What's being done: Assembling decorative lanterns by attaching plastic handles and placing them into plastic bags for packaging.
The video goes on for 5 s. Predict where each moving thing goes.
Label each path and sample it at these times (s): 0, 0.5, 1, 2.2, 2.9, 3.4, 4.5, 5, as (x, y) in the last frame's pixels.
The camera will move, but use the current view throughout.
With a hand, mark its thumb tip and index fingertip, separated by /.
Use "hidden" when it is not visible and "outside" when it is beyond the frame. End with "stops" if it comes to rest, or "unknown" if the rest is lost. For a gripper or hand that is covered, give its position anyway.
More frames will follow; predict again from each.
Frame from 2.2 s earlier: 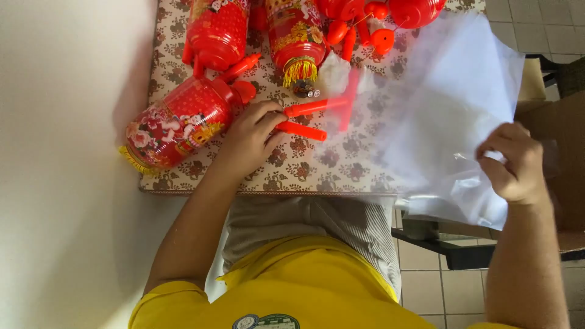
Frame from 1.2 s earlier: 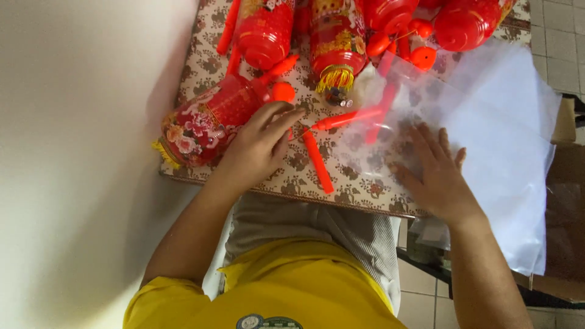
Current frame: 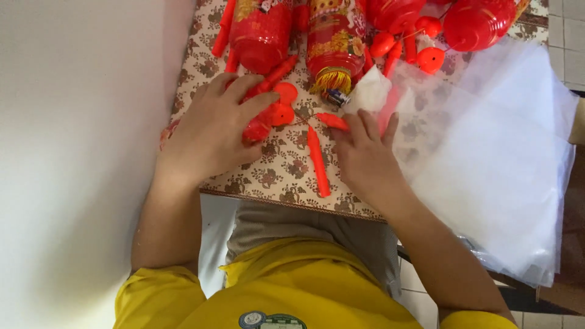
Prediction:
red floral lantern with yellow tassel: (215, 128) (234, 136) (234, 136) (259, 119) (351, 139) (338, 138) (373, 143) (371, 152)
red plastic stick handle: (336, 122) (347, 142) hidden (257, 210) (315, 235) (305, 225) (298, 191) (302, 179)
clear plastic bag: (471, 155) (471, 155) (471, 155) (468, 165) (464, 152) (419, 159) (405, 183) (397, 193)
left hand: (259, 143)/(276, 96) (322, 159)/(328, 133) (311, 172)/(345, 145) (262, 162)/(237, 88) (348, 164)/(366, 91) (329, 175)/(312, 109) (313, 221)/(304, 174) (294, 188)/(297, 170)
right hand: (339, 149)/(334, 131) (345, 166)/(335, 156) (384, 159)/(384, 142) (418, 146)/(419, 151) (379, 137)/(380, 134) (361, 166)/(376, 123) (364, 188)/(405, 104) (363, 204)/(391, 109)

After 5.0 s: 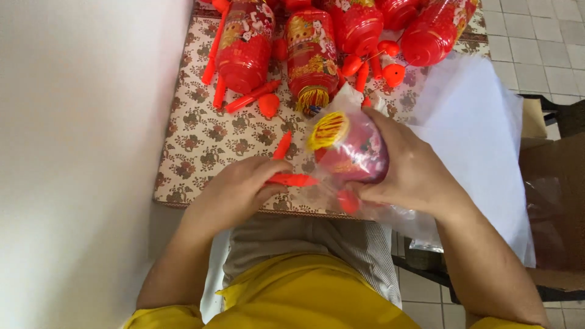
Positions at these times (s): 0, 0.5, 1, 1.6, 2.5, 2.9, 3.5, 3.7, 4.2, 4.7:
red floral lantern with yellow tassel: (350, 146) (342, 154) (356, 207) (353, 271) (369, 276) (334, 282) (316, 265) (319, 249) (310, 255) (319, 257)
red plastic stick handle: (292, 180) (305, 192) hidden hidden (310, 246) (308, 218) (286, 244) (303, 212) (277, 244) (281, 247)
clear plastic bag: (375, 174) (364, 177) (365, 211) (352, 275) (338, 225) (361, 252) (335, 266) (340, 222) (331, 224) (335, 236)
left hand: (286, 188)/(288, 171) (331, 208)/(343, 195) (292, 235)/(293, 229) (301, 318)/(278, 299) (288, 328)/(263, 305) (283, 285)/(260, 257) (239, 310)/(245, 295) (277, 260)/(281, 172) (276, 207)/(260, 240) (293, 235)/(291, 250)
right hand: (350, 196)/(363, 110) (329, 179)/(350, 124) (376, 196)/(391, 117) (402, 267)/(330, 184) (363, 192)/(354, 192) unknown

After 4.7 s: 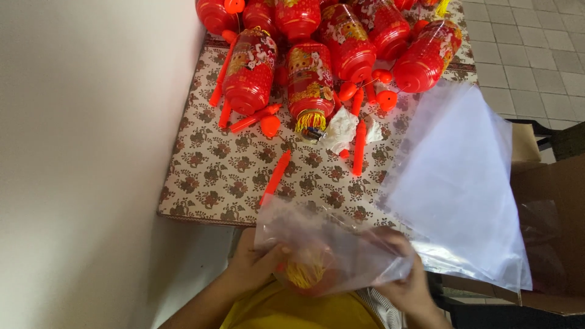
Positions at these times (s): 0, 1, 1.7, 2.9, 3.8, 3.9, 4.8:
red floral lantern with yellow tassel: (313, 267) (313, 271) (309, 257) (335, 266) (418, 242) (480, 238) (567, 189)
red plastic stick handle: (278, 258) (287, 264) (270, 257) (302, 273) (372, 214) (437, 199) hidden
clear plastic bag: (329, 247) (332, 255) (321, 234) (338, 265) (420, 240) (465, 232) outside
left hand: (289, 246)/(287, 261) (286, 234)/(293, 239) (277, 205)/(281, 207) (295, 261)/(308, 230) (378, 238)/(377, 202) (433, 227)/(436, 183) outside
right hand: (369, 271)/(371, 241) (356, 259)/(339, 278) (368, 254)/(401, 218) (339, 245)/(335, 228) (461, 238)/(451, 239) (499, 244)/(483, 246) outside

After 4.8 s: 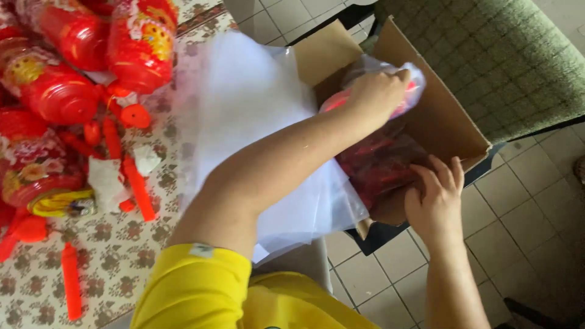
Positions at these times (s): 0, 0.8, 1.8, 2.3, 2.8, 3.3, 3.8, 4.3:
red floral lantern with yellow tassel: (370, 99) (364, 136) hidden hidden hidden hidden hidden hidden
red plastic stick handle: (71, 281) (71, 281) (71, 281) (71, 281) (71, 281) (71, 281) (54, 296) outside
clear plastic bag: (388, 87) (369, 132) (369, 110) stops
stack of clear plastic bags: (256, 142) (256, 142) (264, 159) (263, 162) (258, 162) (264, 149) (258, 151) (268, 146)
left hand: (389, 88)/(399, 73) (362, 130)/(367, 103) (218, 246)/(210, 210) (175, 263)/(178, 217) (182, 286)/(187, 238) (135, 280)/(143, 244) (35, 310)/(33, 294) outside
right hand: (418, 191)/(413, 169) (416, 199)/(404, 176) (297, 163)/(311, 139) (289, 145)/(308, 118) (288, 148)/(291, 132) (286, 158)/(303, 125) (281, 200)/(302, 166) (202, 212)/(194, 194)

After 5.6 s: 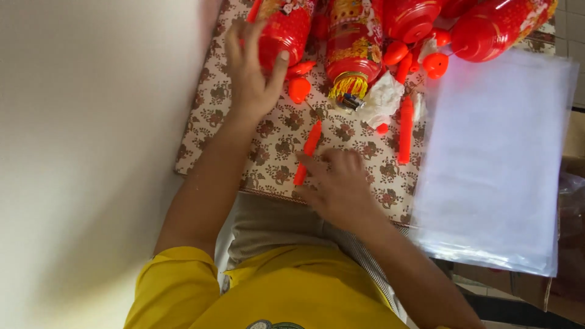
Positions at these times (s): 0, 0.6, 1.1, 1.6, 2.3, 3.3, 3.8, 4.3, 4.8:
red floral lantern with yellow tassel: (285, 25) (285, 25) (232, 95) (244, 99) stops
red plastic stick handle: (308, 153) (326, 166) (370, 172) (404, 128) (394, 125) stops
left hand: (282, 49)/(264, 20) (301, 62)/(267, 11) (271, 120)/(241, 99) (381, 133)/(392, 114) (379, 143)/(380, 128) (386, 125)/(391, 118) (382, 121)/(396, 112) (384, 117)/(393, 113) (383, 112)/(394, 109)
right hand: (304, 185)/(304, 160) (328, 174)/(339, 192) (370, 183)/(372, 161) (401, 113)/(410, 141) (392, 127)/(377, 140) (394, 125)/(377, 133) (393, 125)/(376, 132) (392, 124)/(376, 133) (392, 121)/(373, 129)

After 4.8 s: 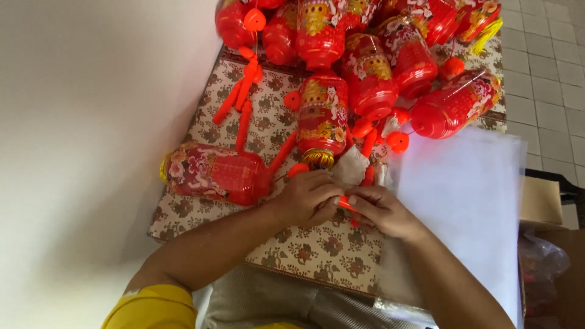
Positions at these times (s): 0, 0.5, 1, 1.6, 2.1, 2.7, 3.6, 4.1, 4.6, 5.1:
red plastic stick handle: (347, 204) (349, 203) (351, 197) (350, 199) (348, 203) (344, 202) (344, 192) (346, 189) (357, 194) (356, 193)
left hand: (337, 196)/(349, 192) (339, 196)/(346, 192) (344, 189)/(346, 186) (344, 197)/(343, 190) (345, 206)/(340, 201) (342, 199)/(340, 191) (340, 200)/(338, 183) (340, 195)/(337, 178) (345, 199)/(339, 185) (347, 194)/(342, 182)
right hand: (352, 197)/(336, 202) (350, 198)/(335, 201) (353, 201)/(339, 202) (353, 201)/(340, 206) (351, 202)/(336, 202) (347, 201)/(333, 202) (354, 196)/(350, 192) (354, 193)/(350, 186) (356, 199)/(355, 188) (349, 199)/(349, 183)

